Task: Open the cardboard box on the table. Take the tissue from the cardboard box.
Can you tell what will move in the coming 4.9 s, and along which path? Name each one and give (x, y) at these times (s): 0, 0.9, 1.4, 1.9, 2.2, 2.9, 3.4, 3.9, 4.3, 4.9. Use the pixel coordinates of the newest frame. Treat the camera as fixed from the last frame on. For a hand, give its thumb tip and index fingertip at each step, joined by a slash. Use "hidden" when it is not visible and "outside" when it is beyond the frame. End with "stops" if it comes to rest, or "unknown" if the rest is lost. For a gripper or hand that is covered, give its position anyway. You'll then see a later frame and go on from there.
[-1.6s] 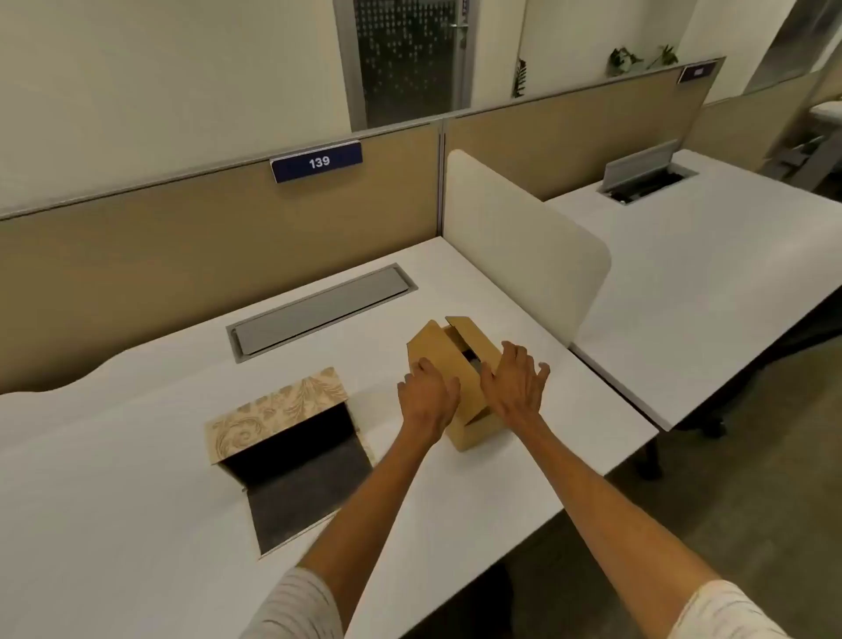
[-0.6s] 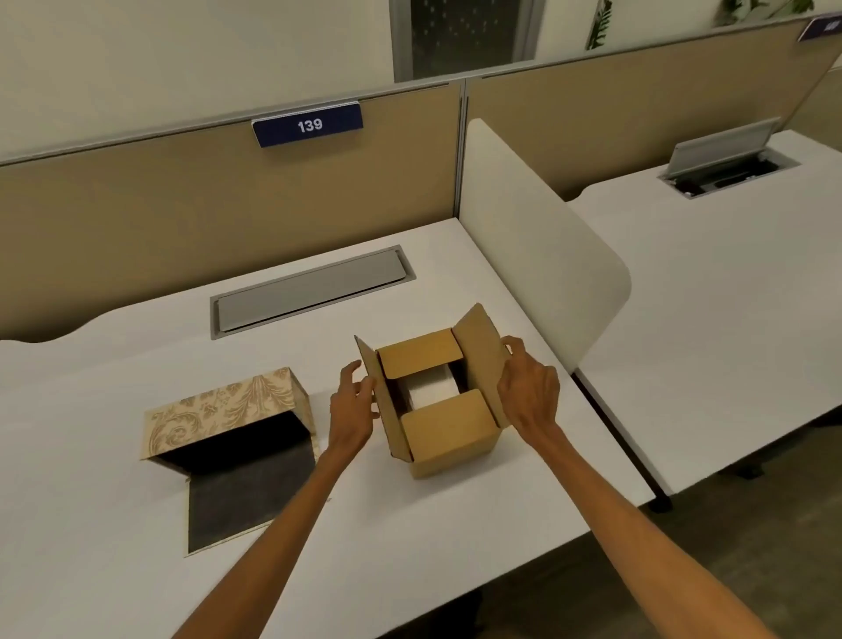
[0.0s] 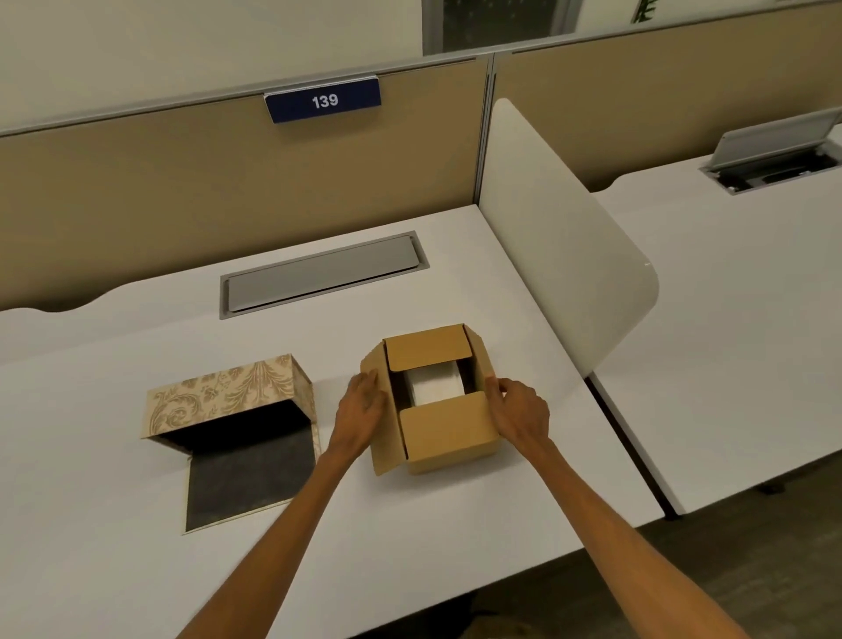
left hand: (381, 390)/(372, 371) (396, 326)/(391, 330) (396, 318)/(395, 299) (405, 337)/(405, 326) (433, 351)/(415, 332) (450, 361)/(410, 354) (451, 362)/(408, 360) (446, 360)/(423, 365) (443, 355)/(428, 360) (421, 335)/(414, 336)
right hand: (493, 377)/(493, 403) (466, 383)/(465, 396) (474, 472)/(472, 457) (473, 461)/(472, 445) (447, 417)/(462, 387) (426, 422)/(463, 408) (421, 424)/(452, 410) (418, 426)/(439, 416) (410, 414)/(425, 409) (439, 387)/(445, 385)

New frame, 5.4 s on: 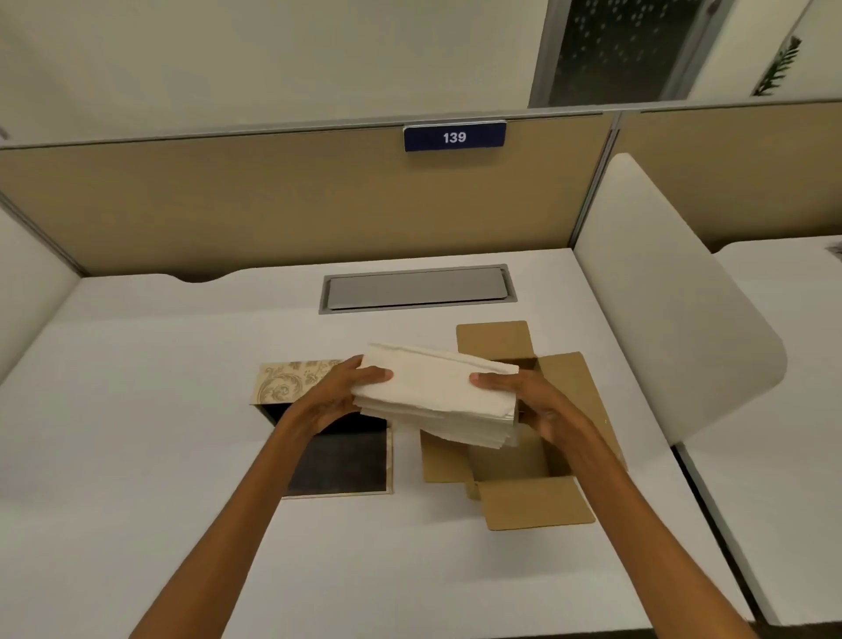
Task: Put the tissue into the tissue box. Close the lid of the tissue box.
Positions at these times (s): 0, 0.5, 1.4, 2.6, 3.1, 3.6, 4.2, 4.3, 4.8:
stack of white tissues: (435, 391) (286, 435) (279, 442) (264, 440) (259, 439) (225, 449) (214, 467) stops
floral patterned tissue box: (322, 424) (322, 424) (322, 424) (322, 424) (322, 424) (322, 424) (320, 406) (320, 407) (318, 419)
left hand: (391, 372)/(391, 362) (265, 407)/(265, 401) (283, 432)/(262, 424) (302, 445)/(291, 415) (303, 448)/(290, 415) (252, 422)/(254, 403) (249, 398)/(264, 385) (248, 400)/(260, 387) (245, 427)/(252, 412)
right hand: (471, 384)/(477, 379) (344, 395)/(372, 390) (352, 422)/(376, 422) (328, 440)/(344, 412) (326, 443)/(343, 411) (365, 410)/(372, 402) (370, 385)/(379, 385) (370, 387)/(377, 386) (370, 417)/(375, 407)

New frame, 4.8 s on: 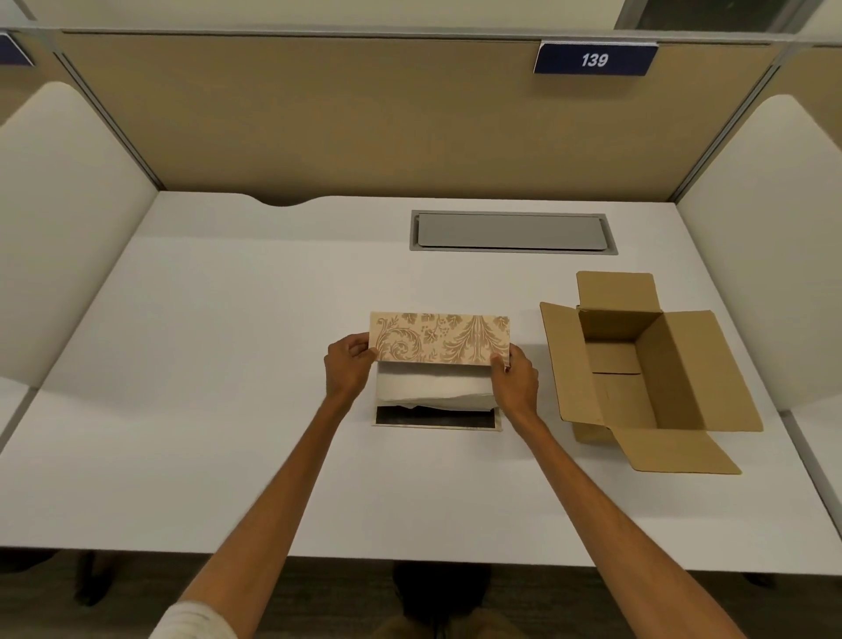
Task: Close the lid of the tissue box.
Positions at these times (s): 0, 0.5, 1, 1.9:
floral patterned tissue box: (439, 353) (439, 370) (439, 382) (438, 388)
left hand: (371, 354)/(375, 340) (383, 374)/(374, 378) (374, 383)/(374, 412) (380, 407)/(372, 409)
right hand: (497, 356)/(497, 347) (494, 390)/(497, 373) (499, 395)/(486, 398) (496, 412)/(492, 416)

